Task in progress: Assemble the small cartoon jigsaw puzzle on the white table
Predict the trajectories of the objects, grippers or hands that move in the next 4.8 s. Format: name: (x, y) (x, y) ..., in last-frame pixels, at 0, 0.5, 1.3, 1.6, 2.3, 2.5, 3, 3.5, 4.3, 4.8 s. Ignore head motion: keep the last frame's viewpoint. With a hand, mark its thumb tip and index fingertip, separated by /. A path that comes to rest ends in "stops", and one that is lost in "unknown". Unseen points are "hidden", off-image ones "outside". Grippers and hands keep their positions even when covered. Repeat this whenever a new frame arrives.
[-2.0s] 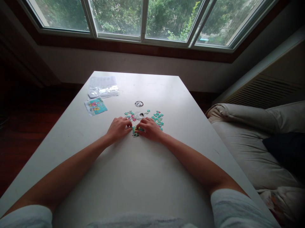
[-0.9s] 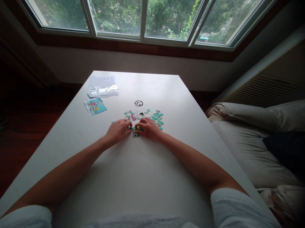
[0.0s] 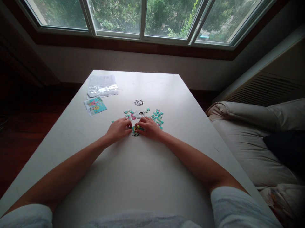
pink puzzle piece: (133, 118) (133, 118) (133, 118) (133, 118) (133, 124) stops
left hand: (131, 128)/(131, 128) (131, 130)/(129, 133) (133, 138)/(132, 135) (132, 124)/(134, 120) (132, 124)/(134, 122) (132, 125)/(135, 124) (132, 123)/(135, 123) (130, 121)/(133, 119) (129, 122)/(130, 120) (129, 121)/(130, 120)

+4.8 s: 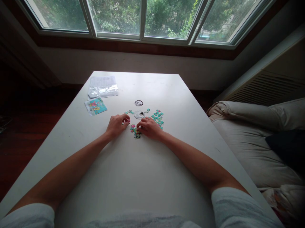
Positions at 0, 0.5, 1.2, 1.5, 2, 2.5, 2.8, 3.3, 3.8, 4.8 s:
small multicolored puzzle piece: (128, 122) (131, 127) (127, 123) (127, 121) (125, 123) hidden hidden hidden hidden hidden
left hand: (128, 122)/(130, 121) (131, 128)/(130, 128) (128, 124)/(128, 124) (128, 121)/(129, 119) (121, 116)/(123, 115) (129, 122)/(132, 122) (129, 121)/(132, 121) (130, 121)/(132, 114) (127, 121)/(127, 114) (132, 122)/(138, 117)
right hand: (138, 129)/(138, 128) (138, 129)/(137, 128) (138, 129)/(138, 128) (139, 127)/(139, 128) (143, 120)/(143, 123) (151, 111)/(151, 113) (161, 107)/(159, 106) (147, 119)/(144, 114) (146, 121)/(144, 114) (148, 121)/(146, 117)

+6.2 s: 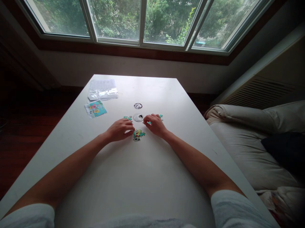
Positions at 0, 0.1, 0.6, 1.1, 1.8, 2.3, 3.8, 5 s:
partly assembled cartoon puzzle: (138, 135) (140, 134) (145, 132) (145, 131) (145, 131) (145, 131) (143, 129) (141, 130)
teal puzzle piece: (144, 123) (144, 122) (142, 123) (141, 125) (140, 126) (140, 126) (137, 125) hidden
left hand: (134, 132)/(134, 133) (138, 136)/(138, 136) (142, 143)/(148, 134) (144, 146)/(148, 134) (145, 147)/(148, 136) (144, 146)/(148, 134) (142, 143)/(145, 132) (140, 142)/(142, 132)
right hand: (145, 122)/(145, 123) (146, 121)/(145, 121) (143, 122)/(141, 121) (142, 123)/(141, 123) (141, 124)/(139, 124) (141, 124)/(140, 124) (148, 122)/(146, 123) (165, 116)/(163, 115)

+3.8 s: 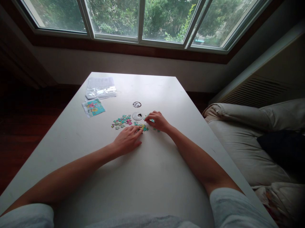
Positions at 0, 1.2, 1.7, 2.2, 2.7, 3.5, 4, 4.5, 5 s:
partly assembled cartoon puzzle: (142, 128) (140, 128) (140, 128) (140, 128) (142, 131) (147, 135) stops
teal patterned puzzle piece: hidden (161, 117) (161, 117) (161, 118) (159, 117) (143, 121) (140, 125) stops
left hand: (141, 142)/(144, 131) (139, 141)/(142, 131) (139, 140)/(141, 131) (139, 141)/(141, 133) (140, 142)/(142, 134) (143, 146)/(148, 137) (144, 146)/(147, 138) stops
right hand: (147, 121)/(145, 122) (164, 115)/(162, 114) (162, 120)/(161, 118) (162, 120)/(161, 119) (161, 120)/(158, 118) (144, 121)/(142, 120) (142, 125)/(140, 125) stops

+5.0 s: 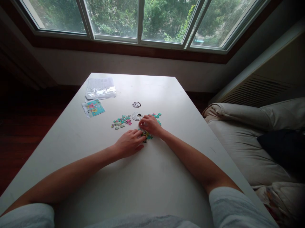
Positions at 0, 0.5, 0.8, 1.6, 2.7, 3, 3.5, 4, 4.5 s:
left hand: (143, 145)/(146, 139) (123, 117)/(122, 117) (123, 119)/(122, 119) (122, 119)/(123, 119) (124, 120)/(125, 120) (124, 120)/(124, 118) (122, 118)/(127, 117) (122, 121)/(131, 118) (125, 122)/(127, 119)
right hand: (141, 125)/(140, 126) (146, 119)/(144, 120) stops

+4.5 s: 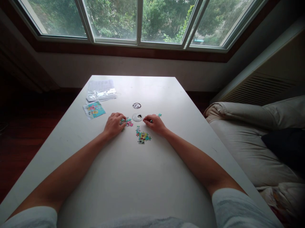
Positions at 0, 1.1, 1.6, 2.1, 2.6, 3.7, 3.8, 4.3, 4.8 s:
teal and pink puzzle piece: (124, 122) (126, 122) (135, 127) (136, 131) (138, 132) (138, 131) (138, 131) (134, 129) (134, 129)
left hand: (125, 123)/(127, 121) (126, 122)/(128, 119) (135, 126)/(134, 126) (135, 132)/(136, 132) (136, 134)/(138, 134) (137, 135)/(141, 133) (137, 134)/(140, 133) (128, 125)/(129, 125) (115, 128)/(112, 127)
right hand: (145, 121)/(144, 122) (144, 121)/(143, 122) (138, 127)/(138, 127) (142, 124)/(143, 126) (141, 128)/(142, 129) (140, 129)/(143, 129) (140, 129)/(143, 129) (143, 124)/(144, 125) (144, 124)/(144, 125)

